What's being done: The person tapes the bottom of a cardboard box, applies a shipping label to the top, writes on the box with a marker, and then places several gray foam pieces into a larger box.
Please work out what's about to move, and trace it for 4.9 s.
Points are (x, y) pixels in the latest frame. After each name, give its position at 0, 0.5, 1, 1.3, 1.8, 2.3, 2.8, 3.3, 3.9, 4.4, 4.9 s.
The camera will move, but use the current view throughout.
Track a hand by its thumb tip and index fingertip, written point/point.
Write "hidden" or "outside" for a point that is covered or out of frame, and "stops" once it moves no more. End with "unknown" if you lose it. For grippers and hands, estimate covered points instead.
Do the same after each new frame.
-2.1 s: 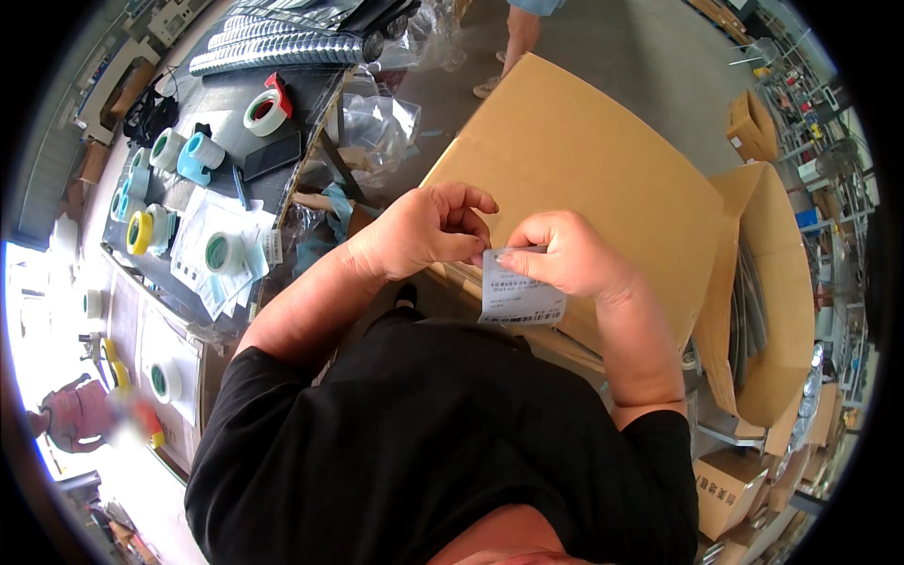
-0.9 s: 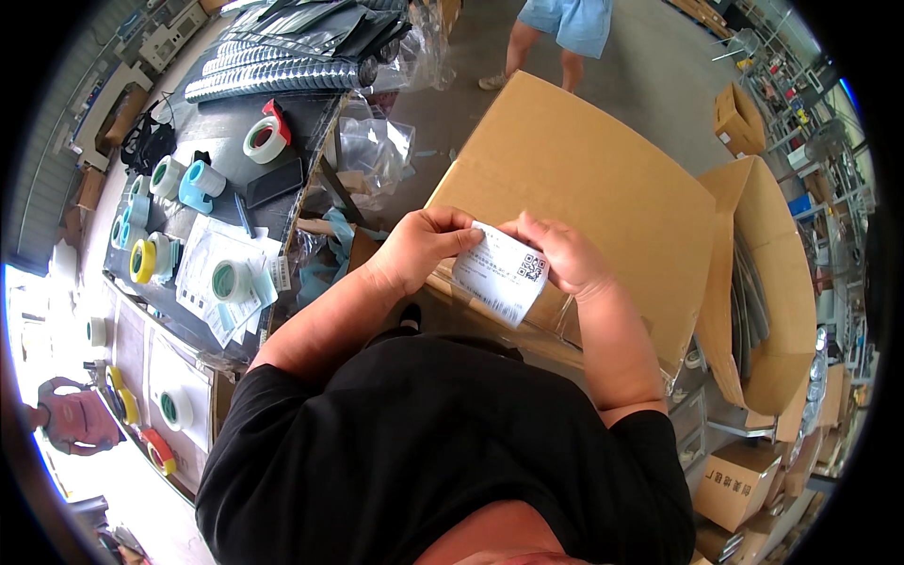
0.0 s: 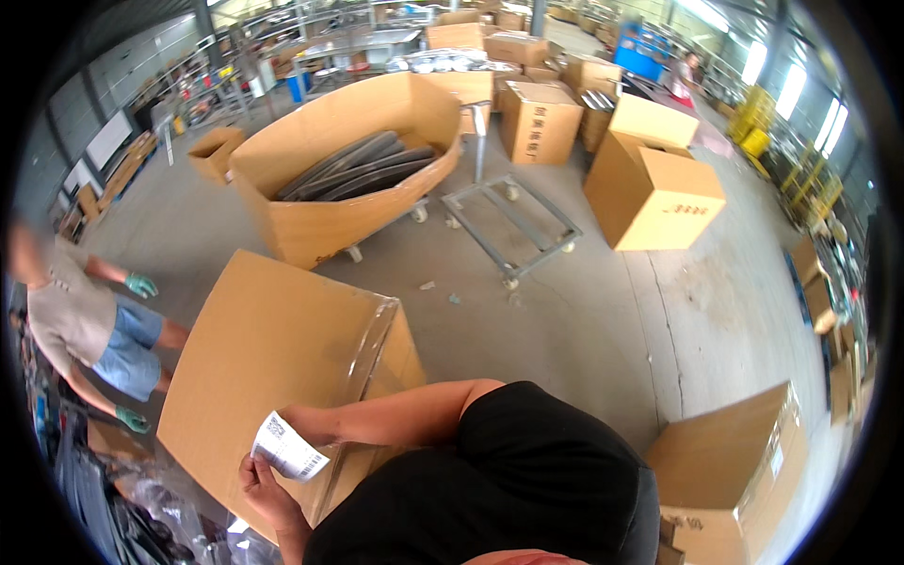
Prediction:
white shipping label: (288, 448) (282, 419) (273, 439) (273, 434) (274, 436) (297, 440) (294, 417) (291, 412) (293, 414) (292, 412) (302, 410)
light blue label backing paper: hidden (302, 402) (307, 414) (323, 399) (369, 372) (385, 375) (366, 382) (346, 399) (349, 400) (348, 402) (368, 415)
left hand: (257, 455)/(261, 452) (245, 437)/(250, 434) (241, 455)/(246, 451) (239, 453)/(245, 450) (247, 461)/(254, 460) (277, 449)/(280, 447) (274, 425)/(275, 426) (285, 423)/(281, 426) (292, 429)/(258, 425) (314, 428)/(272, 427) (316, 430)/(285, 409)
right hand: (272, 442)/(267, 445) (305, 403)/(307, 403) (308, 388)/(297, 382) (322, 368)/(310, 368) (341, 345)/(336, 347) (349, 354)/(343, 345) (326, 364)/(321, 359) (308, 391)/(298, 386) (317, 402)/(295, 384) (321, 412)/(293, 387) (338, 405)/(326, 378)

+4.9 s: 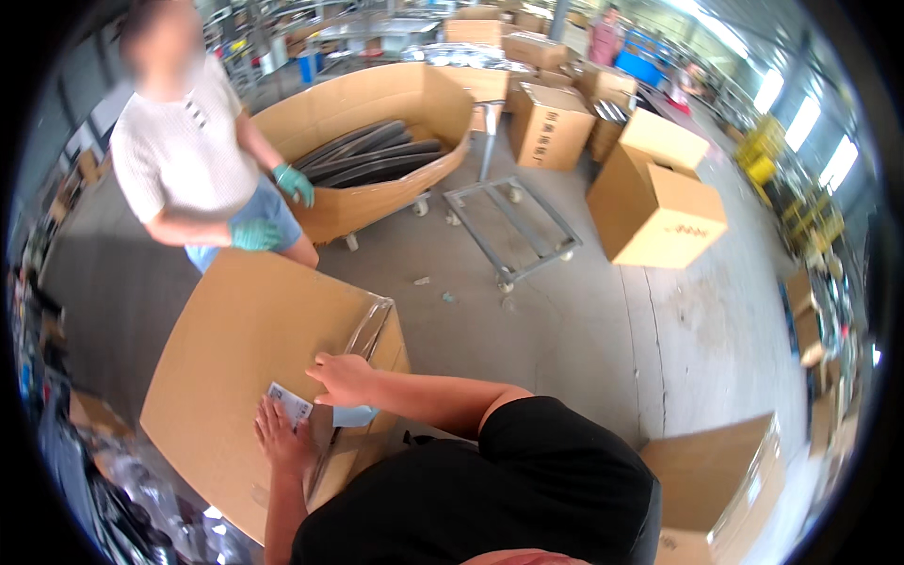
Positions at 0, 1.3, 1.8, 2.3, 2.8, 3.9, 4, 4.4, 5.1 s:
light blue label backing paper: (353, 414) (340, 429) (312, 531) hidden hidden hidden hidden hidden hidden
black marker: outside outside outside outside outside (301, 470) (304, 461) (375, 256) (323, 257)
black marker cap: hidden hidden hidden hidden hidden (321, 505) (323, 500) (238, 528) (282, 529)
left hand: (302, 424)/(271, 402) (352, 455)/(314, 421) (320, 534)/(315, 524) outside outside (326, 514)/(326, 515) (326, 508)/(328, 511) (242, 530)/(253, 527) (288, 527)/(277, 523)
right hand: (324, 402)/(314, 375) (313, 392)/(302, 371) (302, 530)/(283, 529) outside outside (309, 494)/(307, 495) (310, 481)/(307, 483) (373, 246)/(367, 234) (318, 250)/(320, 234)

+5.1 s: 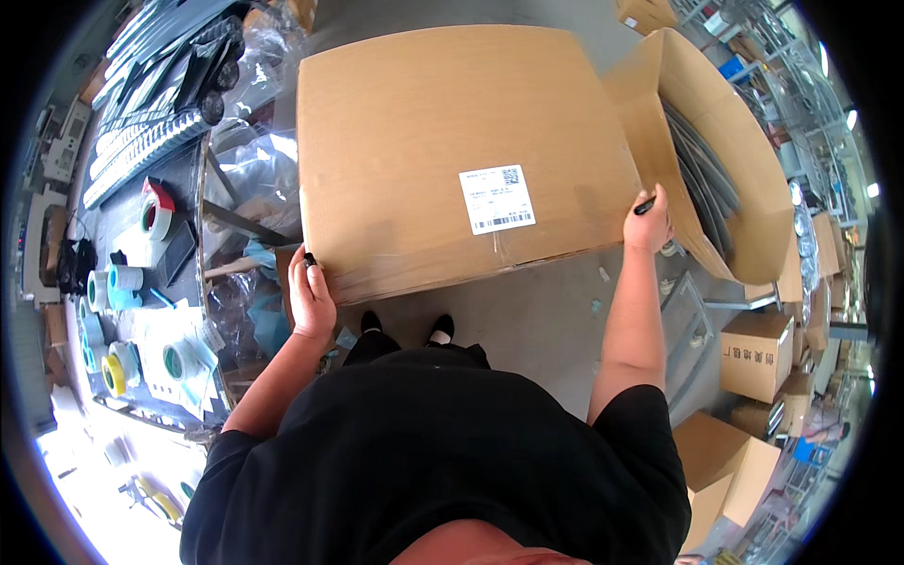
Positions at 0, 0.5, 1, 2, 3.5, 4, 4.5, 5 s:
black marker: (646, 206) (439, 283) (406, 284) (435, 279) (450, 273) (459, 270) stops
right hand: (645, 193)/(659, 188) (426, 276)/(425, 270) (401, 278)/(402, 274) (419, 275)/(422, 273) (442, 264)/(443, 261) (446, 262)/(449, 260) (446, 269)/(448, 265) (447, 271)/(451, 270)

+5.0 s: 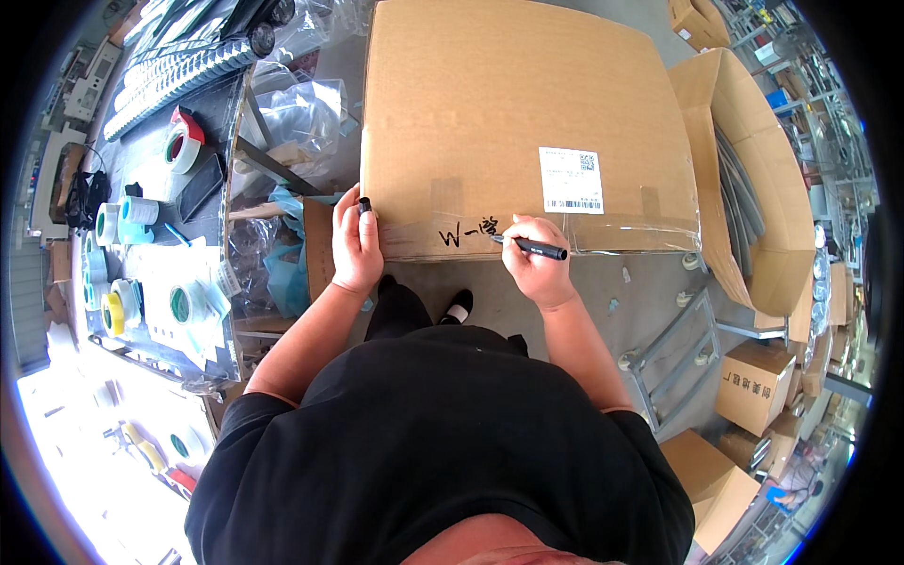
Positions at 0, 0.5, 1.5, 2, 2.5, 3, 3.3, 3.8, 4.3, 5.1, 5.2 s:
black marker: (530, 246) (532, 251) (542, 247) (548, 247) (565, 240) (569, 242) (572, 245) (574, 247) (576, 244) (589, 245) (592, 243)
right hand: (509, 240)/(514, 239) (511, 244)/(514, 244) (521, 236)/(527, 235) (524, 239)/(530, 238) (543, 231)/(548, 228) (550, 231)/(555, 228) (550, 235)/(557, 233) (555, 235)/(561, 236) (559, 236)/(564, 236) (571, 236)/(577, 231) (571, 235)/(577, 230)

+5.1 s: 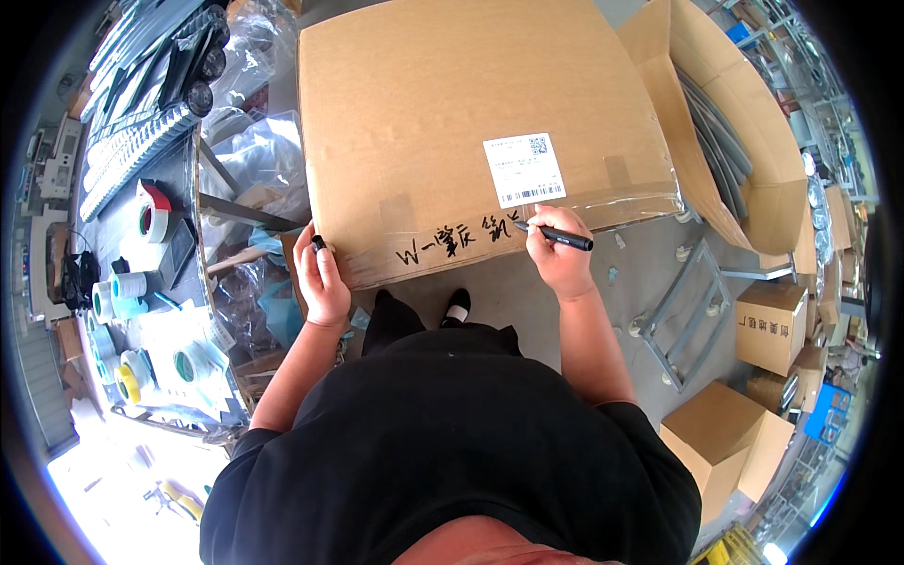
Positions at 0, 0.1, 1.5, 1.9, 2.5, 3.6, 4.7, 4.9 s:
large sealed cardboard box: (473, 131) (473, 131) (473, 130) (474, 131) (474, 122) (462, 127) (458, 107) (458, 107)
black marker: (555, 234) (558, 232) (586, 231) (591, 226) (615, 221) (648, 203) (210, 249) (156, 287)
black marker cap: (318, 243) (318, 243) (315, 242) (317, 243) (339, 229) (345, 227) (214, 291) (185, 315)
left hand: (321, 249)/(321, 226) (322, 249)/(320, 226) (321, 249)/(319, 228) (322, 250)/(318, 229) (345, 241)/(338, 229) (352, 237)/(351, 236) (230, 304)/(208, 296) (199, 326)/(179, 319)
right hand: (534, 229)/(539, 223) (534, 228)/(539, 223) (563, 224)/(568, 218) (570, 217)/(575, 212) (593, 211)/(595, 204) (641, 198)/(637, 199) (202, 250)/(204, 247) (153, 291)/(160, 284)

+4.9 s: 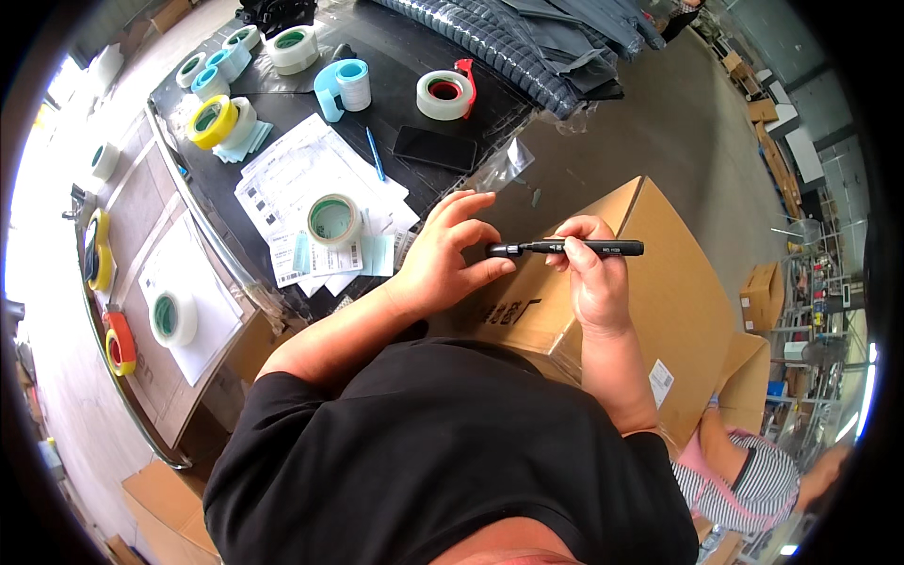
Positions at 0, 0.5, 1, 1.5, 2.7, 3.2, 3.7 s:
large sealed cardboard box: (643, 311) (643, 311) (643, 311) (643, 311) (649, 318) (629, 333) (643, 375)
black marker: (582, 247) (534, 221) (519, 218) (380, 201) (365, 183) stops
black marker cap: (503, 250) (487, 241) (476, 220) hidden hidden hidden hidden
left hand: (499, 270)/(494, 242) (472, 257)/(470, 252) (475, 228)/(461, 215) (351, 198)/(350, 185) (605, 301)/(579, 287) (577, 342)/(562, 324) (601, 426)/(581, 378)
right hand: (573, 240)/(564, 234) (511, 227)/(505, 227) (496, 204)/(485, 209) (574, 244)/(560, 235) (684, 435)/(691, 440) (678, 449)/(673, 451) (640, 501)/(643, 508)

